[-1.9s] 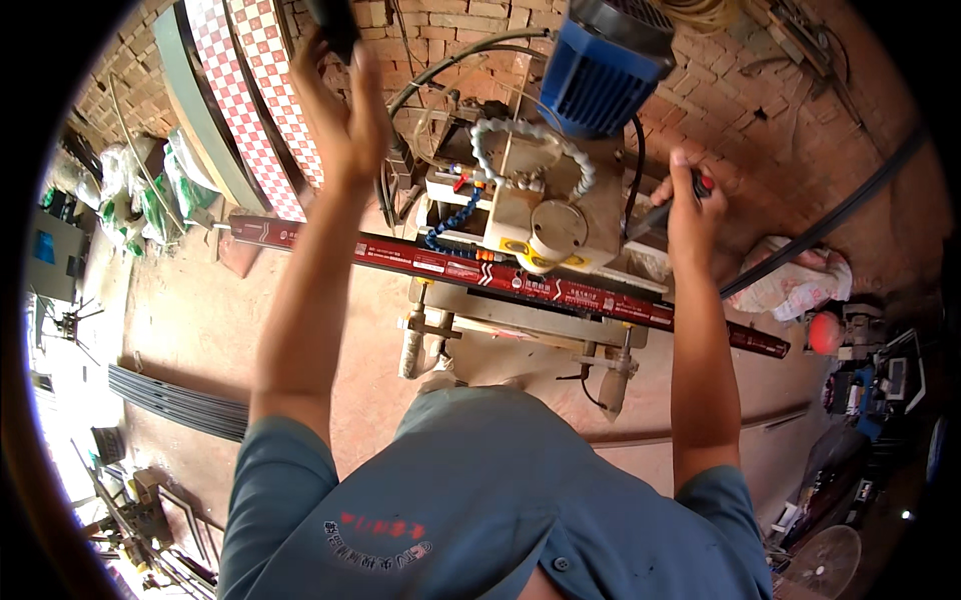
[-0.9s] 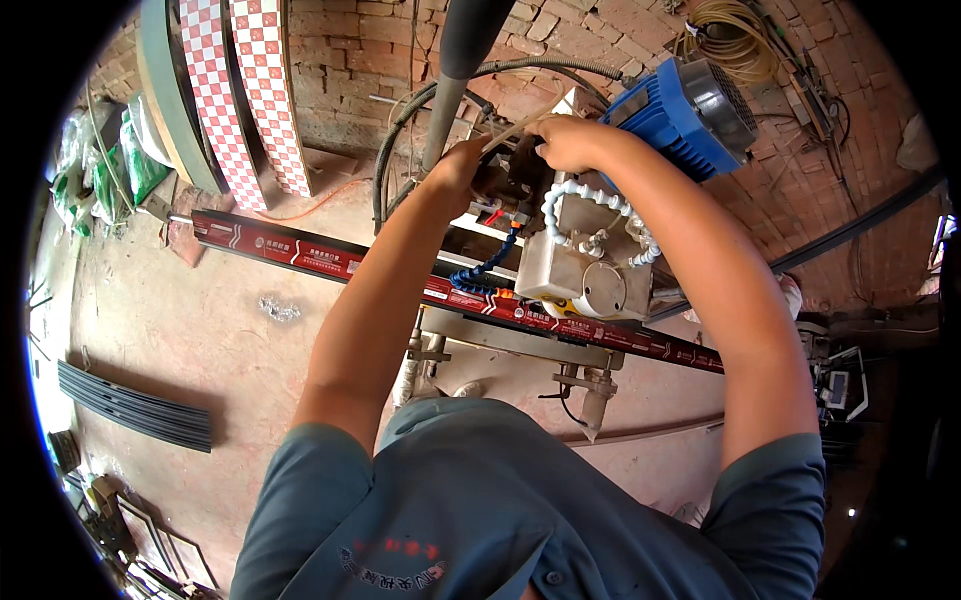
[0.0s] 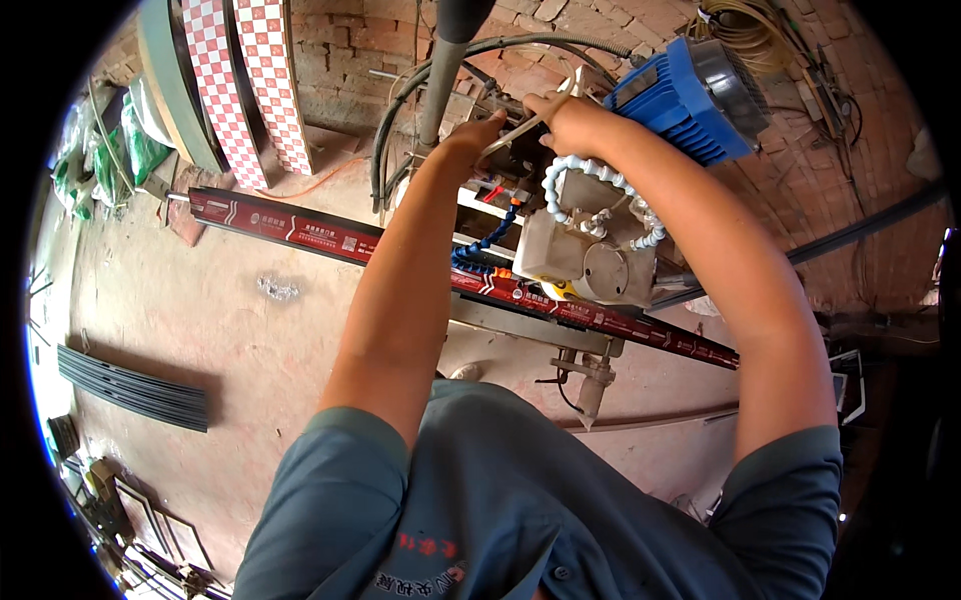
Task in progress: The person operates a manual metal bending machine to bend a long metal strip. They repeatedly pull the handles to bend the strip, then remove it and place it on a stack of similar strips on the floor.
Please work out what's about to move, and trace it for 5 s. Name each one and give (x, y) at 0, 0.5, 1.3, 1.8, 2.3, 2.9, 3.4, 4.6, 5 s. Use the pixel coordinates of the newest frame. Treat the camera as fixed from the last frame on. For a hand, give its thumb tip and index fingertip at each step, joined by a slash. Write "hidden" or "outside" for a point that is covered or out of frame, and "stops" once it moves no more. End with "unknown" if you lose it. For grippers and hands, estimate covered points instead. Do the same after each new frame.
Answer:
left hand: (499, 120)/(496, 141) (512, 108)/(497, 111) (503, 116)/(498, 118) (524, 113)/(519, 131) (541, 119)/(528, 141) (550, 118)/(530, 141) (551, 121)/(539, 140) (555, 128)/(532, 146) (549, 114)/(545, 137)
right hand: (546, 141)/(531, 112) (542, 139)/(526, 98) (558, 139)/(547, 102) (562, 139)/(555, 96) (568, 144)/(568, 107) (570, 146)/(575, 120) (573, 148)/(576, 124) (570, 150)/(574, 117) (571, 148)/(573, 114)

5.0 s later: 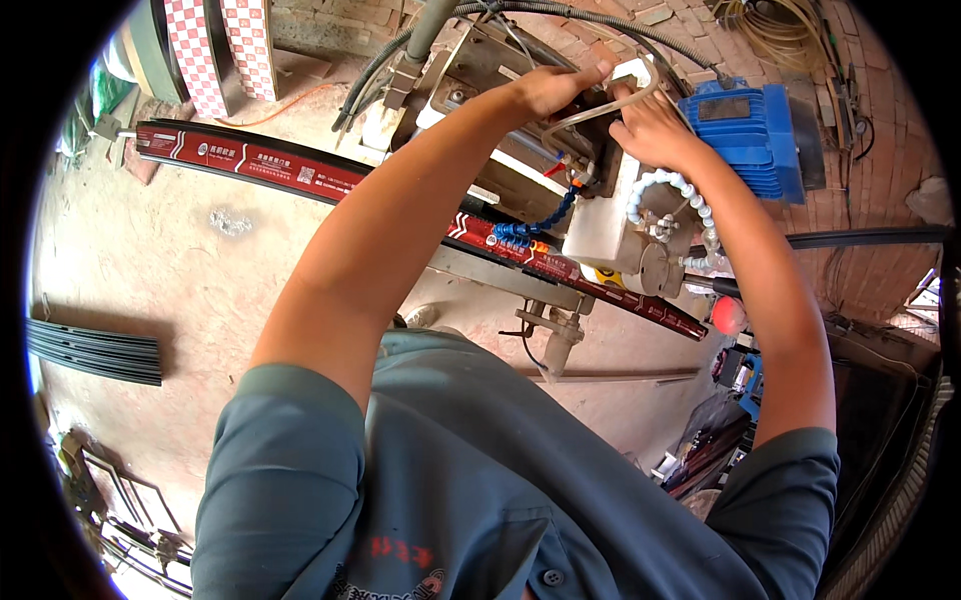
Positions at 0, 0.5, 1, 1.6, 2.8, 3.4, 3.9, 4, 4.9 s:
long metal lever with black grip: (431, 21) (431, 21) (431, 21) (431, 21) (272, 28) (250, 51) (241, 61) (239, 65) (251, 56)
short black handle with red button: (716, 285) (716, 285) (716, 285) (716, 285) (749, 309) (750, 301) stops
left hand: (608, 85)/(590, 105) (583, 106)/(580, 100) (584, 101)/(576, 98) unknown
right hand: (616, 123)/(621, 86) (611, 130)/(617, 89) (608, 133)/(609, 91) (794, 301)/(793, 282) (756, 258)/(748, 275) stops

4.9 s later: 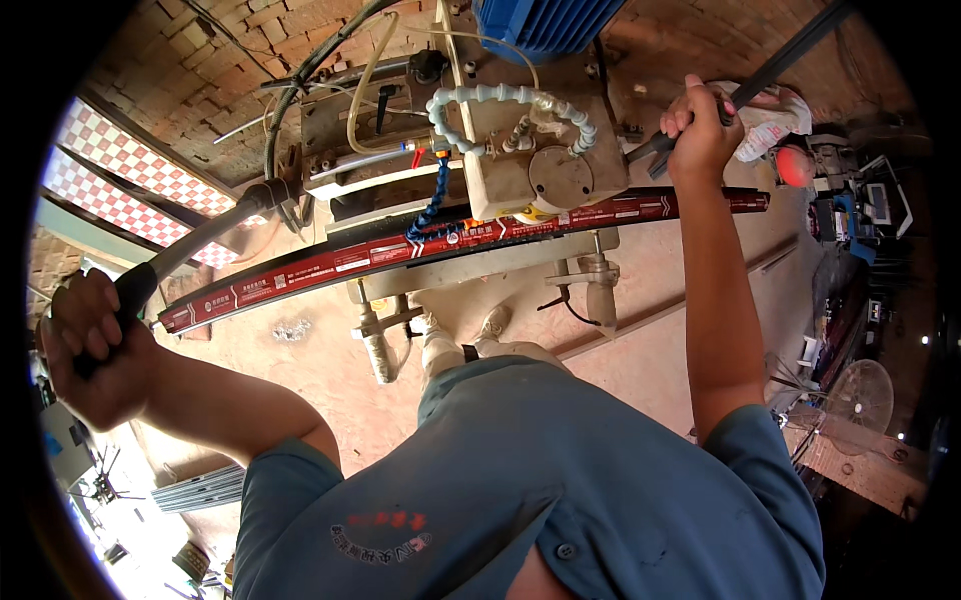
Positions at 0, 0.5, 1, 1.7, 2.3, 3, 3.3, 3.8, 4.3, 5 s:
long metal lever with black grip: (165, 262) (172, 276) (201, 304) (193, 304) (210, 313) (236, 335) (241, 339) (249, 346) (268, 356) (279, 354)
left hand: (57, 335)/(78, 363) (70, 361)/(93, 381) (127, 420)/(146, 430) (119, 422)/(136, 434) (149, 445)/(171, 448) (216, 481)/(226, 480) (232, 486)/(237, 481) (253, 503)/(259, 493) (286, 505)/(290, 492) (299, 499)/(297, 490)
right hand: (691, 79)/(697, 109) (690, 79)/(697, 102) (683, 84)/(686, 101) (676, 82)/(680, 95) (689, 80)/(692, 98) (681, 89)/(690, 113) (688, 84)/(695, 111) (692, 87)/(699, 110) (699, 83)/(707, 105) (706, 86)/(712, 109)

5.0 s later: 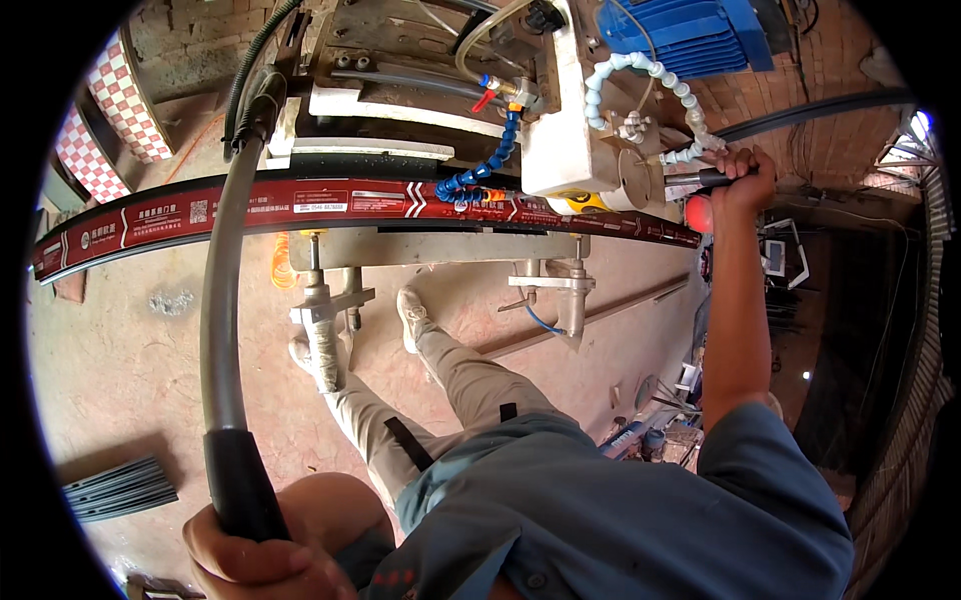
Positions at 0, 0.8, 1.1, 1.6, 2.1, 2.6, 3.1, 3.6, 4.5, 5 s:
long metal lever with black grip: (221, 337) (217, 338) (229, 341) (214, 343) (210, 362) (225, 349) (234, 352) (236, 343) (225, 349) (236, 363)
short black handle with red button: (718, 175) (721, 178) (717, 179) (713, 182) (708, 180) (699, 178) (699, 178) (698, 179) (696, 176) (716, 178)
machine head with blue motor: (616, 117) (606, 120) (606, 120) (598, 120) (600, 125) (635, 109) (634, 108) (631, 107) (633, 110) (610, 113)
left hand: outside outside outside outside/(314, 594) outside (341, 574)/(332, 548) (342, 575)/(331, 549) (337, 565)/(329, 543) (327, 577)/(318, 547) outside/(335, 589)

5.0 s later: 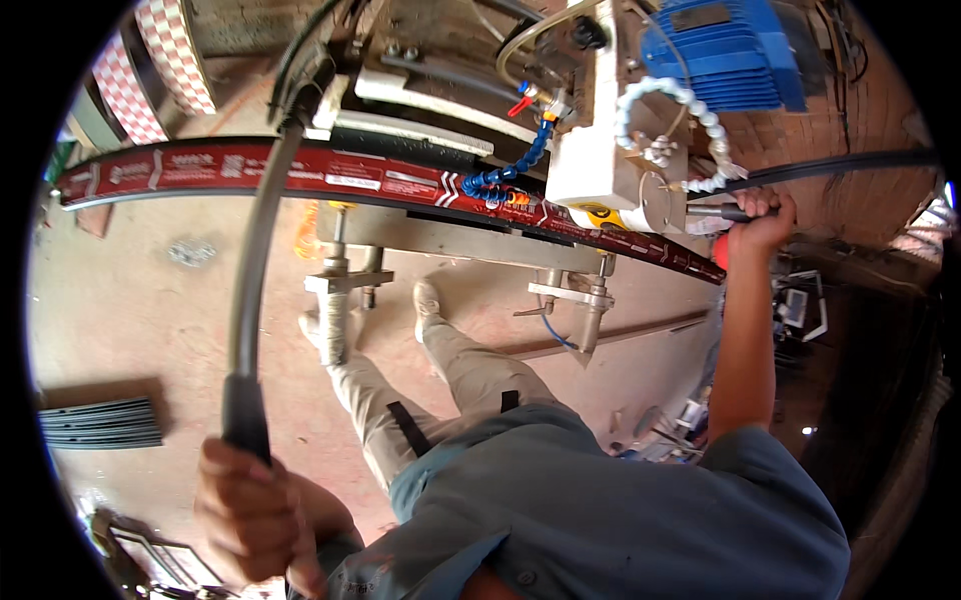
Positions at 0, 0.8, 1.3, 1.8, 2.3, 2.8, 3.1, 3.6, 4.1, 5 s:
short black handle with red button: (740, 211) (772, 230) (782, 217) (792, 237) (775, 221) stops
machine head with blue motor: (649, 135) (654, 130) (672, 138) (656, 138) (690, 143) stops
right hand: (784, 188)/(774, 207) (790, 185)/(777, 198) (791, 179)/(776, 191) (809, 202)/(798, 200) (707, 29)/(688, 24) (618, 44)/(581, 5) (607, 34)/(578, 13) (609, 43)/outside (623, 45)/outside (634, 46)/outside

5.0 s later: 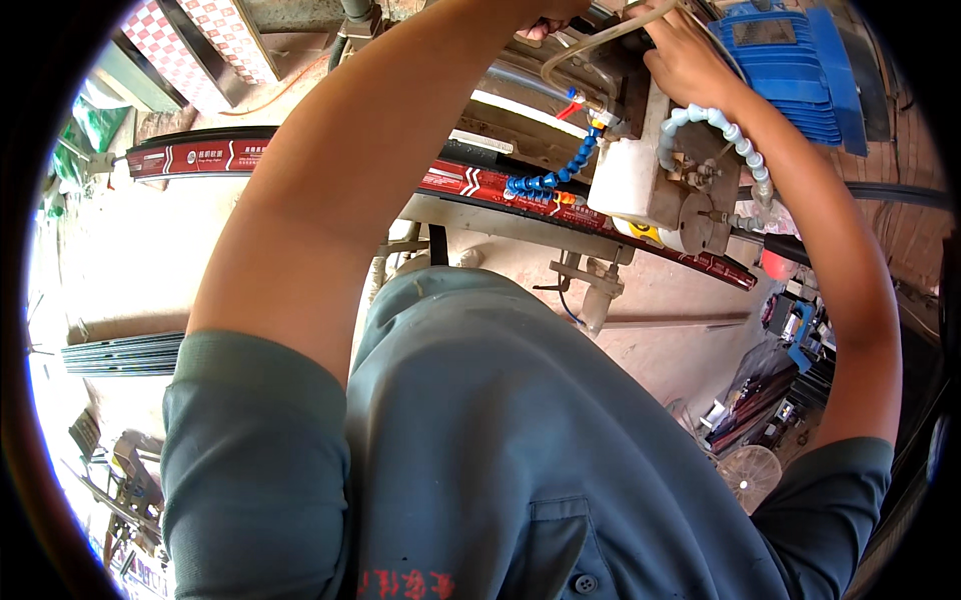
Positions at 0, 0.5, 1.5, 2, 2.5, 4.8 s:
short black handle with red button: (778, 243) (778, 243) (778, 243) (778, 243) (778, 243) (794, 258)
machine head with blue motor: (698, 157) (698, 157) (698, 157) (698, 157) (698, 157) (676, 144)
left hand: (560, 21)/(546, 28) (569, 36)/(566, 34) (575, 31)/(567, 32) (601, 15)/(585, 26) (592, 19)/(569, 28) unknown
right hand: (654, 54)/(634, 2) (658, 58)/(640, 16) (646, 58)/(628, 17) (645, 57)/(629, 18) (635, 61)/(613, 7) (813, 209)/(800, 226)

